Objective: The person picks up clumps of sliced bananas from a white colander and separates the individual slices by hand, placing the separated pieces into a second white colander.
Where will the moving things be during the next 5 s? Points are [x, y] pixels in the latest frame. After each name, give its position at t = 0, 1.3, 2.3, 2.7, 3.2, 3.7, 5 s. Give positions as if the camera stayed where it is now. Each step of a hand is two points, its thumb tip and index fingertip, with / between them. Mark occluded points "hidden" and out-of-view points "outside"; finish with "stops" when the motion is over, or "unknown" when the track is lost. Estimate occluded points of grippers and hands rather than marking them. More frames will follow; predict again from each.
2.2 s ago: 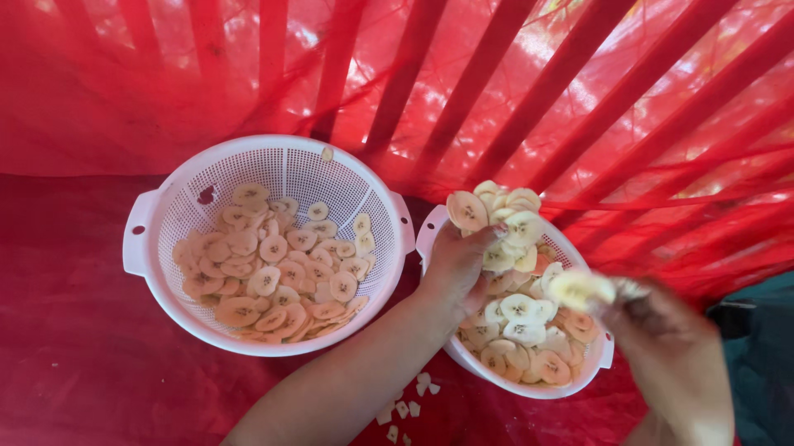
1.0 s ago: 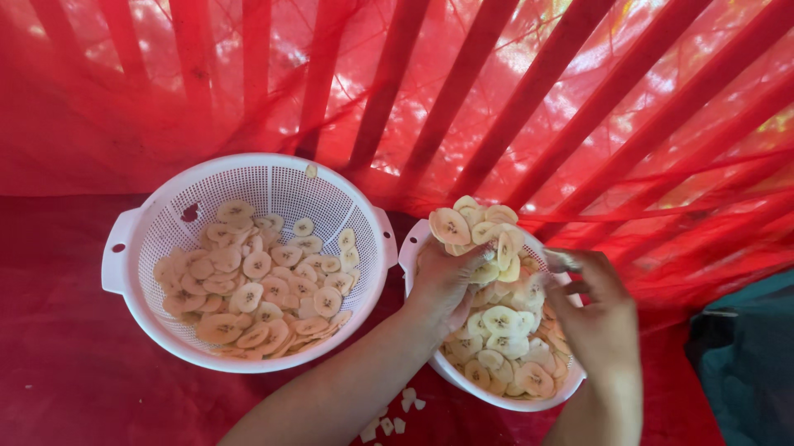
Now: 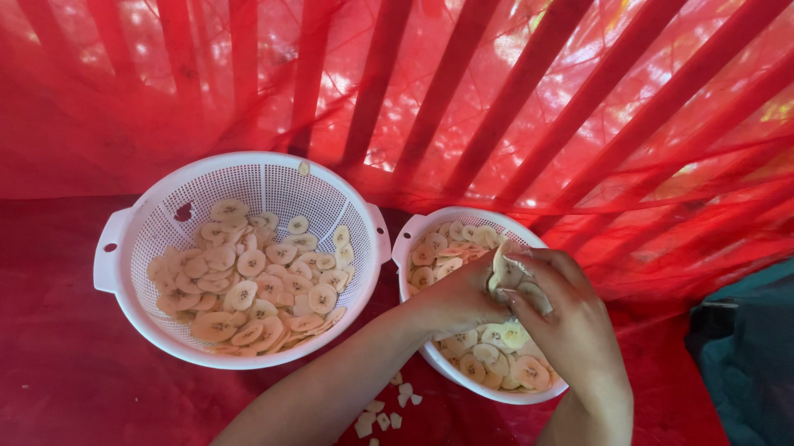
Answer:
clump of banana slices: [509, 273] [528, 319] [499, 251] [488, 248] [501, 255] [487, 250] [505, 264]
left hand: [512, 316]/[531, 266] [510, 331]/[533, 282] [494, 250]/[497, 231] [484, 241]/[485, 228] [491, 249]/[501, 230] [487, 244]/[484, 225] [510, 265]/[503, 236]
right hand: [511, 293]/[516, 254] [585, 258]/[591, 244] [530, 268]/[543, 256] [547, 269]/[551, 257] [564, 255]/[556, 234] [569, 246]/[581, 228] [534, 264]/[535, 251]

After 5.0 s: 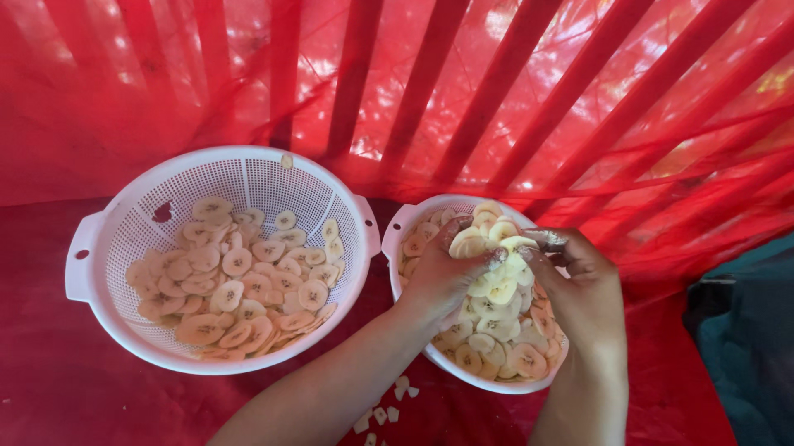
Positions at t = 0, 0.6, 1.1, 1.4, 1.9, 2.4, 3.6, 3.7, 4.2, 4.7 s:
left hand: [501, 253]/[493, 223] [503, 259]/[491, 220] [495, 251]/[482, 212] [499, 254]/[488, 214] [493, 250]/[482, 213] [493, 249]/[486, 218] [470, 227]/[477, 211] [470, 226]/[481, 212] [485, 239]/[482, 216] [500, 256]/[495, 229]
right hand: [526, 251]/[527, 238] [577, 234]/[575, 228] [528, 259]/[530, 237] [543, 258]/[545, 238] [572, 246]/[577, 235] [541, 253]/[551, 236] [514, 261]/[522, 246] [517, 261]/[528, 244] [549, 264]/[557, 240] [514, 265]/[516, 232]

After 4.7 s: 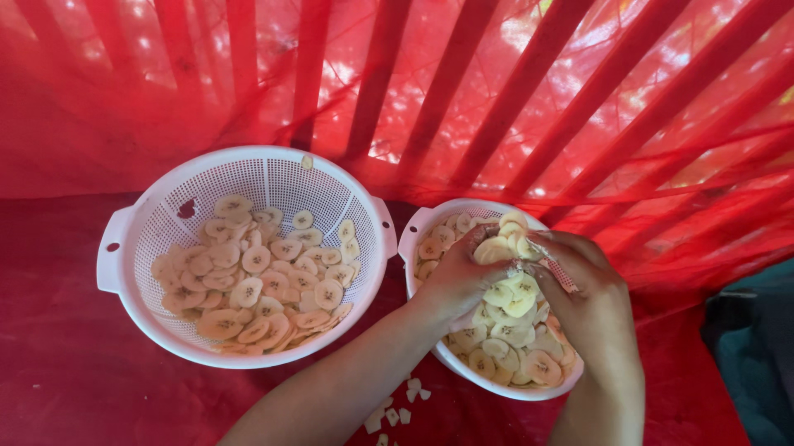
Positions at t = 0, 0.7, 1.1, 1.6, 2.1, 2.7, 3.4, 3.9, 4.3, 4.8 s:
clump of banana slices: [510, 260] [515, 263] [527, 294] [523, 291] [526, 295] [502, 263] [534, 248] [552, 281] [547, 293] [519, 271]
left hand: [520, 259]/[515, 231] [516, 263]/[513, 233] [531, 296]/[542, 268] [525, 282]/[530, 260] [529, 294]/[538, 274] [496, 241]/[505, 232] [513, 256]/[526, 214] [530, 284]/[546, 248] [530, 286]/[551, 257] [520, 263]/[526, 242]
right hand: [535, 269]/[538, 235] [559, 273]/[561, 248] [560, 261]/[554, 255] [615, 242]/[600, 240] [559, 265]/[555, 253] [571, 243]/[560, 231] [569, 258]/[581, 224] [595, 249]/[581, 237] [618, 250]/[621, 235] [546, 263]/[551, 242]

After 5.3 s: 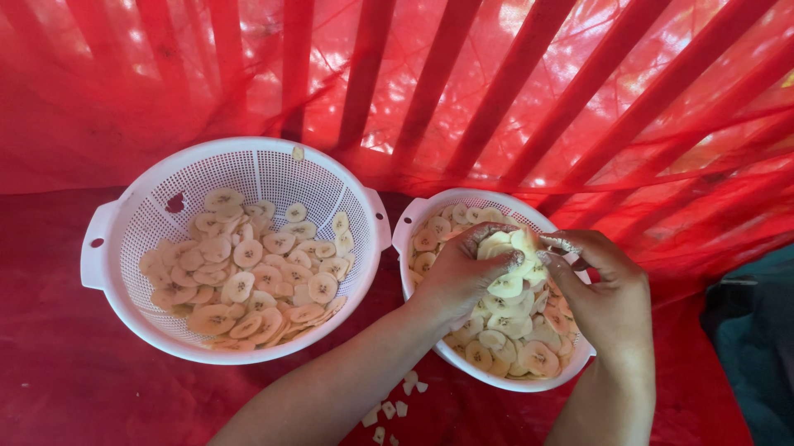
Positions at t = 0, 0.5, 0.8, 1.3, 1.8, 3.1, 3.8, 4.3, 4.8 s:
clump of banana slices: [511, 258] [513, 256] [514, 256] [520, 261] [517, 259] [503, 247] [502, 248] [500, 245] [494, 247]
banana slice: hidden [537, 237] [536, 239] [603, 220] hidden hidden hidden hidden hidden
banana slice: hidden hidden hidden hidden hidden hidden [536, 235] [592, 231] hidden
left hand: [518, 254]/[524, 238] [513, 251]/[515, 232] [518, 256]/[521, 238] [520, 257]/[524, 239] [514, 253]/[519, 236] [495, 238]/[505, 215] [507, 242]/[506, 219] [499, 241]/[501, 221] [499, 239]/[502, 223]
right hand: [547, 259]/[550, 234] [552, 253]/[566, 219] [547, 258]/[550, 228] [615, 230]/[603, 227] [578, 247]/[582, 228] [528, 257]/[543, 235] [550, 249]/[554, 240] [604, 244]/[621, 234] [536, 253]/[534, 230]

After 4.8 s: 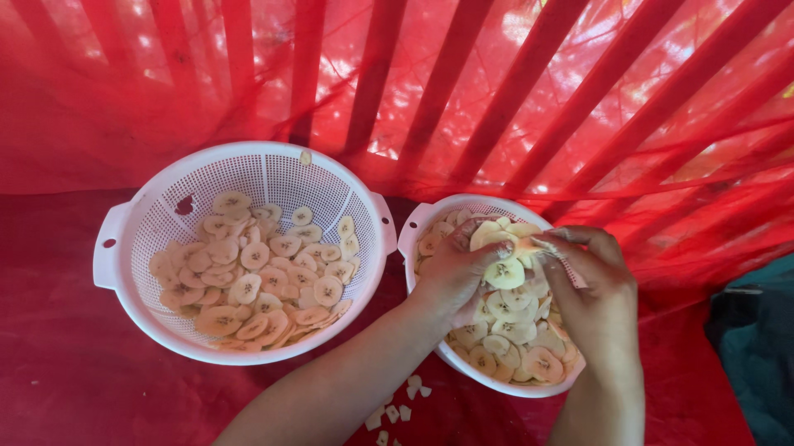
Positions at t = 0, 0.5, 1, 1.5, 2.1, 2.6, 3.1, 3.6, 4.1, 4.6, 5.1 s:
clump of banana slices: [504, 250] [506, 249] [502, 256] [507, 258] [513, 258] [509, 256] [507, 250] [488, 238] [497, 229] [516, 246] [515, 238]
banana slice: hidden hidden hidden [509, 249] [569, 242] hidden hidden hidden hidden hidden hidden
left hand: [508, 242]/[511, 227] [509, 242]/[511, 225] [506, 245]/[510, 230] [490, 232]/[514, 227] [494, 233]/[519, 229] [512, 243]/[514, 226] [519, 250]/[511, 226] [504, 237]/[499, 221] [482, 214]/[502, 201] [512, 246]/[516, 230] [499, 243]/[516, 212]
right hand: [546, 257]/[544, 233] [574, 249]/[576, 238] [580, 246]/[588, 228] [526, 262]/[537, 237] [598, 249]/[603, 239] [555, 270]/[553, 255] [563, 263]/[563, 249] [548, 252]/[550, 234] [531, 258]/[533, 243] [570, 255]/[574, 240] [534, 272]/[542, 237]

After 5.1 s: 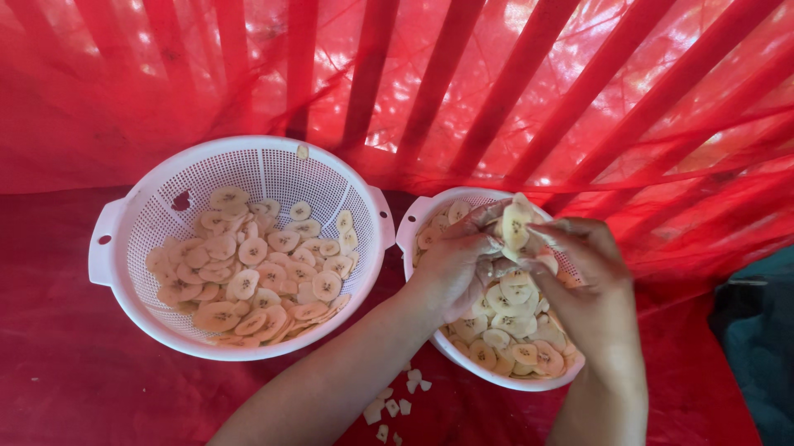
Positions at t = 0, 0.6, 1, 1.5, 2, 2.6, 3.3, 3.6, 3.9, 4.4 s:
clump of banana slices: [515, 229] [529, 247] [527, 255] [520, 252] [502, 235] [489, 217] [496, 233] [508, 226] [506, 229] [515, 237]
left hand: [499, 235]/[516, 204] [508, 243]/[525, 219] [518, 253]/[526, 233] [513, 246]/[523, 230] [493, 233]/[493, 212] [475, 218]/[480, 200] [498, 229]/[499, 211] [495, 225]/[504, 200] [502, 239]/[512, 200] [505, 241]/[511, 208]
right hand: [533, 264]/[541, 229] [588, 231]/[592, 214] [577, 234]/[575, 221] [592, 237]/[601, 225] [519, 249]/[534, 230] [546, 258]/[548, 244] [576, 255]/[583, 240] [538, 259]/[542, 233] [532, 253]/[529, 225] [566, 239]/[577, 220]

